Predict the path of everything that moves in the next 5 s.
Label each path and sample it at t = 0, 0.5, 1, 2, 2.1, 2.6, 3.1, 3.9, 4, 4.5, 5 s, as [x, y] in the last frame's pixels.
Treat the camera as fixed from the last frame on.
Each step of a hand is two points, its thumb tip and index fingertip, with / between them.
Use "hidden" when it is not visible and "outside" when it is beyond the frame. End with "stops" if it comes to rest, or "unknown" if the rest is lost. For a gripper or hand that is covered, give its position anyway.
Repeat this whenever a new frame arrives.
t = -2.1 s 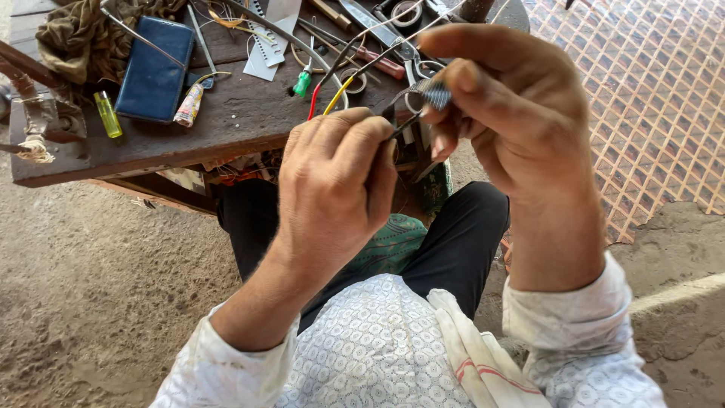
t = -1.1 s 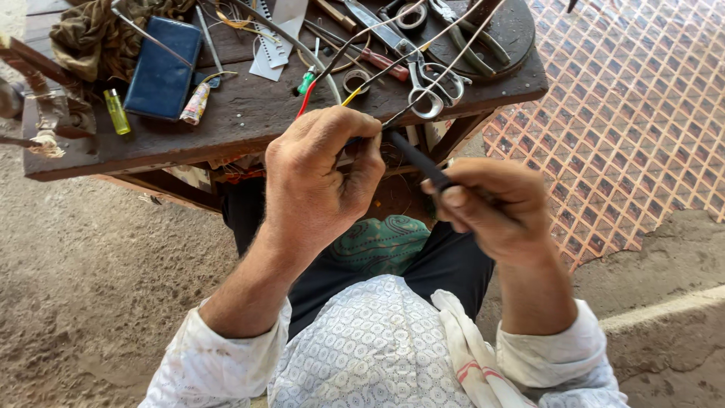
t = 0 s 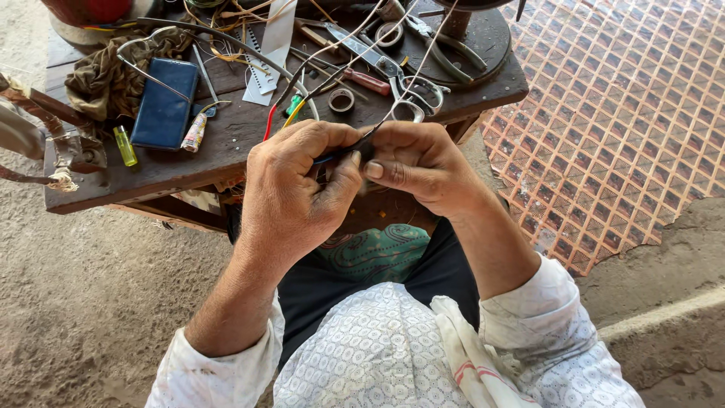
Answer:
black electrical tape strip: [366, 146] [387, 116] [434, 56] [359, 105] [363, 123] [387, 170] [383, 145] [358, 91] [389, 71] [372, 131] [362, 81]
grey cable with red, yellow and blue wires: [304, 110] [291, 119] [314, 107] [298, 117] [299, 117] [314, 104] [312, 100] [299, 106] [308, 103] [313, 97] [295, 112]
left hand: [353, 158]/[355, 136] [356, 153]/[349, 155] [362, 143]/[356, 129] [362, 151]/[357, 148] [363, 143]/[356, 129] [367, 146]/[366, 126] [362, 145]/[357, 123] [362, 128]/[360, 114] [365, 129]/[361, 119] [360, 140]/[358, 116] [362, 139]/[359, 141]
right hand: [378, 170]/[362, 150] [416, 134]/[401, 121] [426, 68]/[418, 72] [377, 96]/[366, 103] [347, 95]/[345, 97] [398, 154]/[376, 111] [399, 166]/[383, 159] [370, 72]/[364, 75] [405, 68]/[393, 79] [387, 147]/[371, 134] [387, 78]/[381, 92]

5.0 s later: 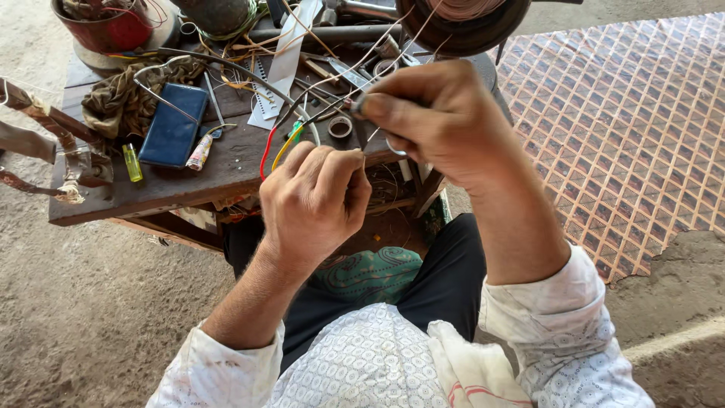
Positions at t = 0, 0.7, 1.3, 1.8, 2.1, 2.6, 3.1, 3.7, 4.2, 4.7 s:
black electrical tape strip: [359, 110] [375, 99] [382, 149] [357, 119] [398, 134] [398, 152] [362, 90] [396, 142] [408, 140] [402, 250]
grey cable with red, yellow and blue wires: [297, 135] [312, 126] [305, 114] [299, 136] [310, 123] [304, 121] [300, 144] [316, 122] [319, 121] [321, 132]
left hand: [358, 162]/[354, 163] [359, 149]/[356, 137] [353, 155]/[349, 146] [360, 151]/[356, 134] [366, 153]/[360, 138] [356, 153]/[353, 142] [369, 156]/[365, 138] [379, 146]/[383, 135] [392, 142]/[397, 132] [396, 131]/[401, 131]
right hand: [382, 108]/[376, 120] [391, 97]/[381, 110] [405, 160]/[390, 153] [355, 104]/[365, 117] [407, 110]/[410, 122] [407, 169]/[392, 162] [341, 106]/[369, 100] [407, 151]/[411, 122] [403, 150]/[399, 149] [399, 271]/[390, 267]

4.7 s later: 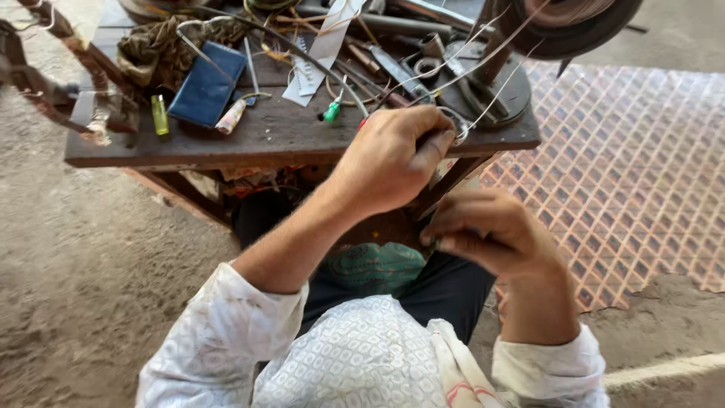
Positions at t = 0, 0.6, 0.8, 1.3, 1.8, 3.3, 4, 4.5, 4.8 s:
black electrical tape strip: [436, 241] [510, 197] [548, 171] [532, 104] [461, 139] [500, 154] [503, 166] [497, 170] [494, 168]
grey cable with red, yellow and blue wires: [372, 114] [379, 116] [388, 132] [386, 136] [380, 140] [380, 155] [390, 157] [395, 165] [399, 169]
left hand: [447, 125]/[449, 127] [431, 134]/[435, 121] [380, 149]/[384, 129] [385, 145]/[385, 123] [384, 150]/[377, 142] [400, 175]/[382, 124] [417, 189]/[419, 161] [418, 196]/[416, 171] [406, 181]/[399, 145]
right hand: [430, 261]/[422, 255] [510, 203]/[492, 194] [570, 168]/[542, 163] [540, 113]/[506, 120] [483, 120]/[463, 127] [521, 131]/[494, 139] [529, 143]/[504, 145] [530, 150]/[505, 156] [522, 150]/[496, 153]

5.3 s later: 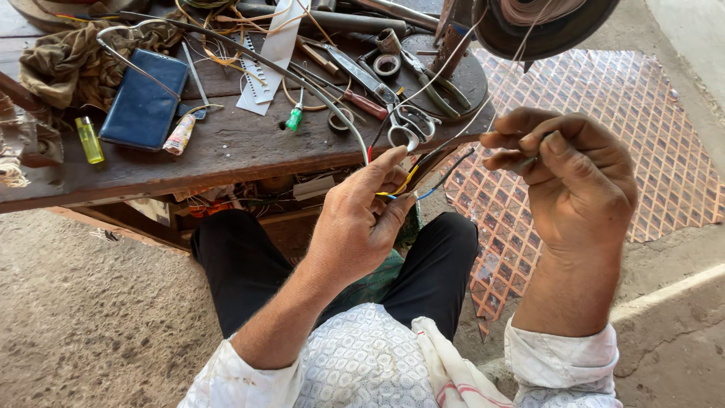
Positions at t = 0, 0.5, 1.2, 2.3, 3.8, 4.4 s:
black electrical tape strip: [542, 147] [424, 172] [408, 174] [413, 178] [416, 205] [397, 140]
grey cable with red, yellow and blue wires: [391, 172] [379, 169] [373, 164] [366, 163] [350, 161] [339, 156]
left hand: [412, 200]/[406, 148] [405, 193]/[410, 173] [399, 189]/[404, 163] [403, 182]/[406, 174] [390, 189]/[389, 173] [380, 169]/[378, 153]
right hand: [557, 139]/[533, 145] [459, 171]/[443, 171] [421, 172]/[418, 165] [425, 181]/[418, 177] [426, 231]/[428, 214] [378, 147]/[380, 143]

